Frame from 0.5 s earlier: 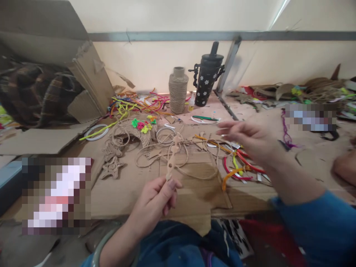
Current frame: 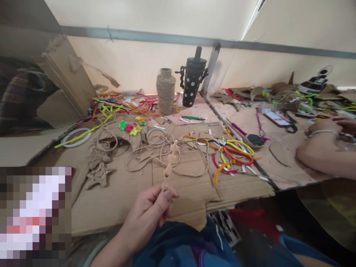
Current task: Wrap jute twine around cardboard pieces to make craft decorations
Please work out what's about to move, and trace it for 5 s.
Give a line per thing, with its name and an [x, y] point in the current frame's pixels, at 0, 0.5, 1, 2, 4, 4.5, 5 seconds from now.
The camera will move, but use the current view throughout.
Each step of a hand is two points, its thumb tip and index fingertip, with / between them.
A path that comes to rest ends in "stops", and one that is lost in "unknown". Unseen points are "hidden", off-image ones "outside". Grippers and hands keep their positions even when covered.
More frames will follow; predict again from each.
carved wooden stick: [171, 162] [199, 201] [233, 128] [209, 128] stops
scissors with red and yellow handles: [225, 145] [225, 145] [225, 145] [225, 145] hidden [237, 137] [202, 186]
left hand: [172, 188]/[177, 199] [190, 217]/[192, 223] [162, 187]/[167, 187] [180, 192]/[179, 202] [167, 185]/[169, 192] [161, 184]/[160, 192] [151, 179]/[158, 194]

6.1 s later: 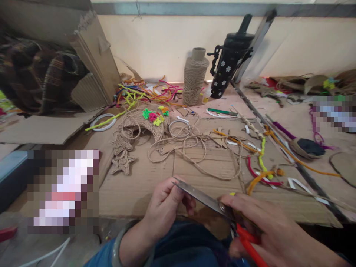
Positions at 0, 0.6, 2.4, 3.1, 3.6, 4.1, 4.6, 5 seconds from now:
scissors with red and yellow handles: [227, 211] [235, 215] hidden [243, 199] [235, 206] [227, 206] stops
left hand: [181, 184]/[190, 198] [187, 190]/[194, 206] [195, 191]/[194, 201] [190, 186]/[191, 184] [187, 184]/[189, 189] [185, 182]/[188, 189] stops
right hand: [223, 240]/[222, 218] [245, 237]/[238, 234] unknown

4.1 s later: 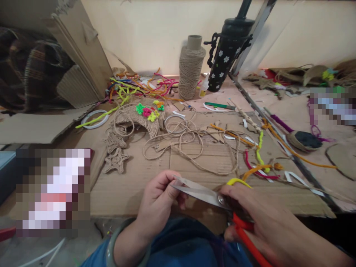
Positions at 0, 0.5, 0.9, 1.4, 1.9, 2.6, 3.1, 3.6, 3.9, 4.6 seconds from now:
scissors with red and yellow handles: [224, 201] [221, 202] [221, 201] [219, 200] [220, 201] [230, 201] [233, 205] [233, 205] [259, 176] [280, 173]
left hand: [180, 179]/[183, 186] [181, 180]/[182, 188] [179, 179]/[181, 187] [179, 179]/[179, 186] [178, 178]/[178, 188] [183, 180]/[184, 188] [188, 183]/[188, 192] [187, 184]/[188, 191] [183, 178]/[184, 177] [185, 181]/[185, 187]
right hand: [232, 219]/[219, 205] [227, 226]/[220, 213] [225, 223]/[222, 216] [224, 223]/[217, 212] [225, 222]/[219, 215] [231, 226]/[231, 214] [241, 229]/[234, 220] [242, 226]/[232, 218] [248, 187]/[246, 172] [276, 188]/[270, 168]

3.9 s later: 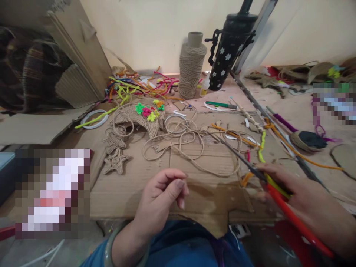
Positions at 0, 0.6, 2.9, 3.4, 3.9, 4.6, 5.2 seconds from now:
scissors with red and yellow handles: [261, 178] [283, 175] [257, 212] [273, 196] [289, 179] [214, 200] [212, 197]
left hand: [183, 180]/[184, 180] [185, 183]/[185, 189] [191, 192]/[192, 197] [182, 179]/[181, 184] [177, 178]/[180, 192] [175, 182]/[181, 196] [175, 177]/[180, 194]
right hand: [250, 189]/[248, 173] [278, 190]/[272, 169] [259, 225]/[250, 215] unknown

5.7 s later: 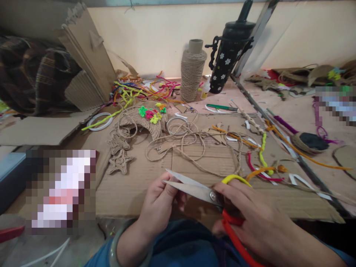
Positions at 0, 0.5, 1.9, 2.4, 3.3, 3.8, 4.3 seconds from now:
scissors with red and yellow handles: [215, 197] [217, 201] [230, 202] [232, 203] [240, 213] [243, 192] [245, 204]
left hand: [179, 177]/[182, 194] [180, 179]/[183, 194] [183, 183]/[185, 194] [186, 185]/[188, 197] [189, 184]/[189, 194] [180, 180]/[182, 188] [171, 181]/[177, 196]
right hand: [215, 218]/[213, 196] [218, 224]/[213, 201] [233, 224]/[229, 206] [237, 227]/[229, 205] [248, 226]/[236, 205] [251, 213]/[240, 190] [254, 224]/[241, 200]

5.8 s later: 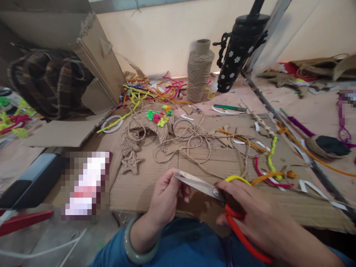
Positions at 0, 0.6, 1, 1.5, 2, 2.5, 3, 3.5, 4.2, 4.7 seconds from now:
scissors with red and yellow handles: [219, 193] [219, 194] [221, 198] [221, 197] [222, 197] [232, 208] [238, 203] [250, 198] [242, 205] hidden
left hand: [180, 172]/[184, 184] [180, 171]/[185, 184] [181, 173]/[186, 184] [181, 173]/[187, 185] [180, 171]/[187, 185] [184, 179]/[187, 192] [187, 181]/[189, 193] [189, 180]/[190, 195] [191, 182]/[192, 194] [192, 179]/[192, 188]
right hand: [220, 212]/[216, 192] [222, 214]/[217, 192] [223, 223]/[215, 198] [228, 214]/[219, 206] [232, 213]/[218, 202] [246, 228]/[233, 220] [248, 221]/[235, 209] [256, 220]/[244, 200] [251, 221]/[238, 202] unknown

